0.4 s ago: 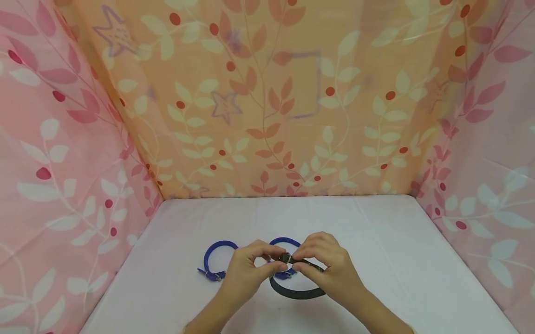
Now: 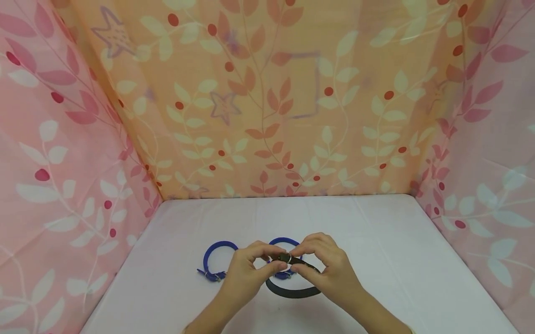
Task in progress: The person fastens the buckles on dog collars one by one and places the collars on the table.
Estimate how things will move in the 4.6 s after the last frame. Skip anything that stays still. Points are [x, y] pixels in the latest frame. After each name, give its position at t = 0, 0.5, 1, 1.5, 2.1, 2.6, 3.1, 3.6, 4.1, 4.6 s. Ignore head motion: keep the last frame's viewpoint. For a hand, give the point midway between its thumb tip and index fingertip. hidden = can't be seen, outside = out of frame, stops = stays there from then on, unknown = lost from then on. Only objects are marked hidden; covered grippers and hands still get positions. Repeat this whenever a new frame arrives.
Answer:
dark green dog collar: [293, 276] [295, 278] [295, 286] [292, 277] [291, 269] [292, 269] [297, 278] [291, 275] [301, 285] [290, 281]
left hand: [287, 261] [288, 261] [286, 258] [284, 258] [272, 247] [283, 256] [293, 273] [290, 265] [298, 280] [293, 268]
right hand: [292, 264] [290, 264] [289, 270] [290, 271] [291, 267] [296, 261] [297, 258] [304, 246] [304, 249] [301, 251]

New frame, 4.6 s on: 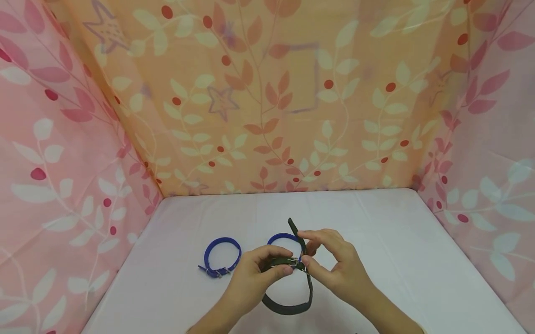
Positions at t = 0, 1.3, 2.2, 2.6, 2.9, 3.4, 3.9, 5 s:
dark green dog collar: [289, 278] [283, 272] [280, 278] [279, 278] [278, 278] [281, 276] [288, 272] [294, 269]
left hand: [293, 266] [283, 259] [283, 258] [283, 258] [284, 259] [284, 258] [287, 261] [274, 251]
right hand: [301, 249] [308, 250] [305, 262] [301, 259] [300, 260] [302, 261] [296, 264] [297, 260]

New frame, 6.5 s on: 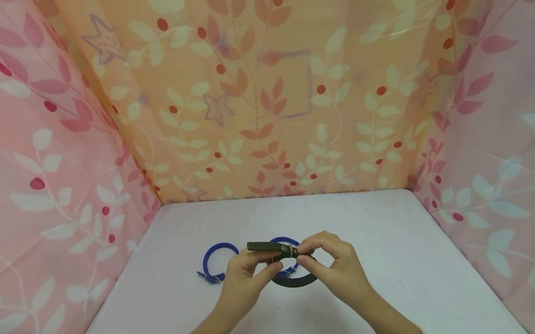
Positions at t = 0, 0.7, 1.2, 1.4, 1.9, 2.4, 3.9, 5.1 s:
dark green dog collar: [290, 263] [288, 263] [288, 273] [285, 272] [282, 269] stops
left hand: [283, 262] [281, 258] [290, 267] [284, 258] [281, 259] [283, 263] [281, 261] [270, 256]

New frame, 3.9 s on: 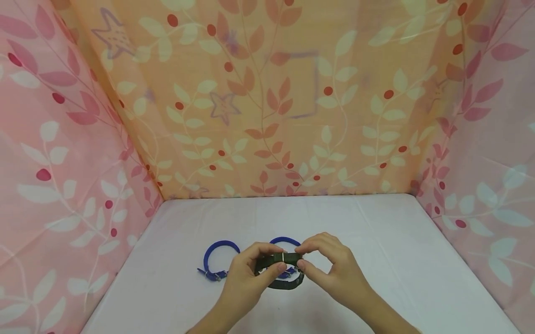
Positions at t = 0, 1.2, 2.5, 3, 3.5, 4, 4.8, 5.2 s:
dark green dog collar: [280, 268] [283, 266] [287, 247] [290, 245] [291, 250] [291, 247] [302, 236] [324, 237]
left hand: [284, 261] [273, 255] [267, 246] [272, 246] [271, 247] [272, 245] [282, 238] [306, 238]
right hand: [296, 260] [297, 267] [311, 253] [316, 249] [315, 260] [315, 245] [324, 232] [346, 236]

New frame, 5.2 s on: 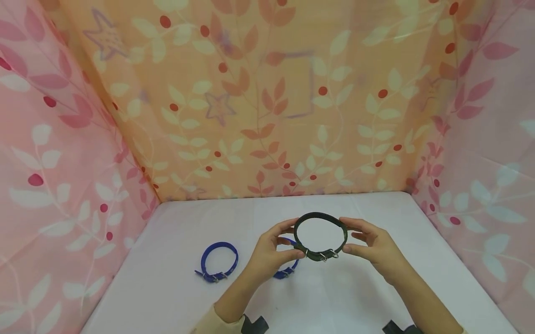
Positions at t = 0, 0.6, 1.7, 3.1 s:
dark green dog collar: [320, 237] [331, 243] [336, 247] [336, 250]
left hand: [302, 238] [316, 243] [322, 249] [322, 253]
right hand: [342, 235] [350, 244] [353, 248] [353, 252]

